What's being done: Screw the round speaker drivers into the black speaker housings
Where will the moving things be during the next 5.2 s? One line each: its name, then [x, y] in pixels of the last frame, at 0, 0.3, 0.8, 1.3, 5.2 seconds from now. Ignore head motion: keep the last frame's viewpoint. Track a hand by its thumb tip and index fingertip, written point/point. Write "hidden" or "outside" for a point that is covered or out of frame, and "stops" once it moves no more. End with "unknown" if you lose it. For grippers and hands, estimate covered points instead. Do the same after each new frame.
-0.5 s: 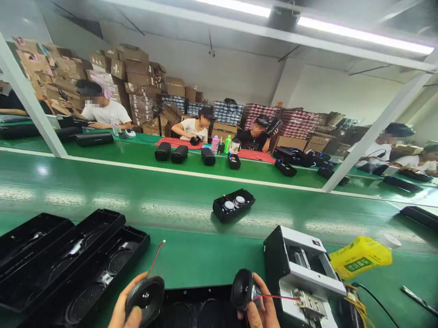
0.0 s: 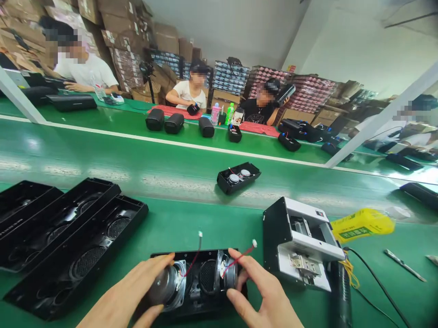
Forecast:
round speaker driver with red wire: hidden [175, 280] [179, 283] [182, 278] [217, 304]
round speaker driver with red wire: [227, 273] [220, 278] [213, 279] [214, 277] [247, 317]
black electric screwdriver with yellow bands: [342, 292] [342, 292] [342, 292] [342, 292] outside
right hand: [235, 288]/[229, 253] [229, 291]/[219, 263] [212, 291]/[210, 265] [210, 290]/[210, 264] outside

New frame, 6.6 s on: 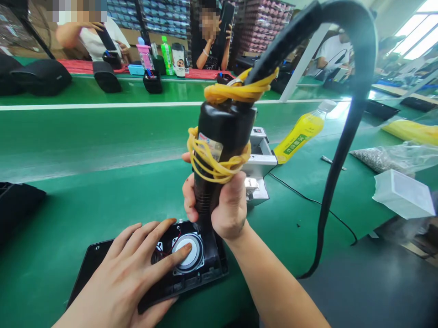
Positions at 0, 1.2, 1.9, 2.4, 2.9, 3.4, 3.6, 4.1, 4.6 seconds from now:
black electric screwdriver with yellow bands: [218, 159] [425, 101] [355, 130] hidden [132, 171] [130, 174] [132, 176] [139, 172] [139, 176]

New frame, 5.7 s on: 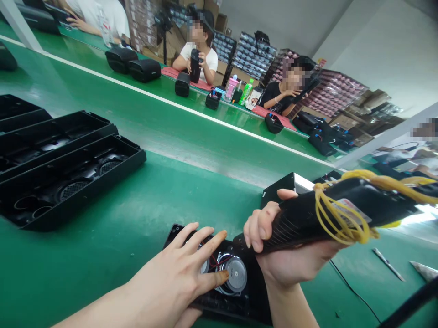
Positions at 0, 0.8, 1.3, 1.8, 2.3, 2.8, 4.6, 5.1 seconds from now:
black electric screwdriver with yellow bands: [316, 217] [379, 252] [386, 253] [372, 250] [319, 226] [312, 224] outside outside
left hand: [190, 308]/[231, 279] [218, 259]/[225, 266] [222, 256]/[221, 266] [218, 299]/[223, 250] [191, 315]/[228, 265] [190, 313]/[228, 265] unknown
right hand: [367, 236]/[282, 194] outside/[375, 206] outside/[370, 209] outside/[335, 208] [383, 256]/[287, 199] [376, 257]/[280, 199] outside outside/[424, 222]

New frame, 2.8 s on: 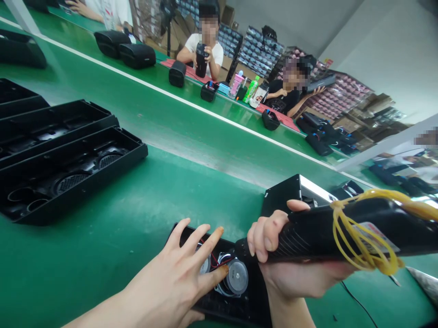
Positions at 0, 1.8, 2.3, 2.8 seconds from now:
black electric screwdriver with yellow bands: [330, 233] outside outside hidden

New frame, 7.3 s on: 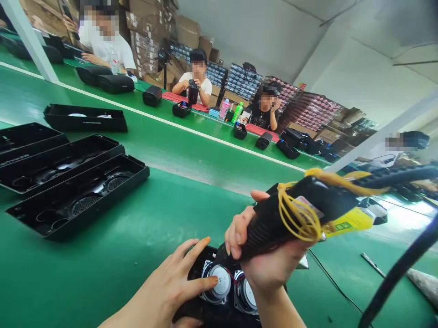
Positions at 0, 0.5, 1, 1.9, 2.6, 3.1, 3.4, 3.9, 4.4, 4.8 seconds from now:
black electric screwdriver with yellow bands: [287, 219] [257, 215] [249, 214] [242, 222] [388, 232] [384, 231] [390, 237] outside outside outside
right hand: [334, 234]/[257, 196] [282, 223]/[236, 196] [273, 222]/[231, 199] [258, 231]/[220, 208] outside/[369, 211] outside/[362, 211] outside/[364, 209] outside/[422, 231] outside/[404, 293] outside/[370, 287]

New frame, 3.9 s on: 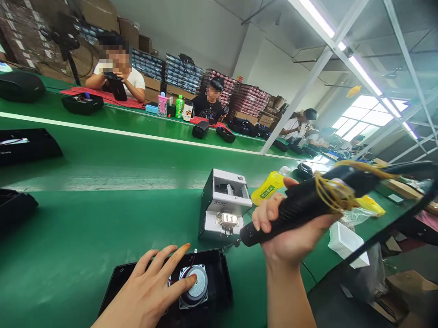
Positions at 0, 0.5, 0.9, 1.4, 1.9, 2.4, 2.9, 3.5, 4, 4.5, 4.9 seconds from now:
black electric screwdriver with yellow bands: [302, 204] [295, 261] [284, 261] [283, 261] [284, 282] [273, 288] [271, 287] [287, 191] [276, 190] [305, 205] [276, 273]
left hand: [160, 316]/[194, 280] [161, 326]/[196, 282] [176, 326]/[197, 282] outside/[199, 286] [180, 327]/[198, 285] outside/[198, 287] outside/[198, 286] [160, 313]/[194, 282] [166, 306]/[194, 280] outside/[194, 278] outside/[193, 278]
right hand: [353, 207]/[285, 179] [357, 285]/[277, 232] [334, 288]/[263, 236] [331, 287]/[264, 236] [281, 270]/[247, 261] [249, 269]/[233, 271] [249, 274]/[226, 290] [323, 201]/[270, 179] [304, 197]/[258, 178] [368, 220]/[282, 174] [360, 326]/[249, 238]

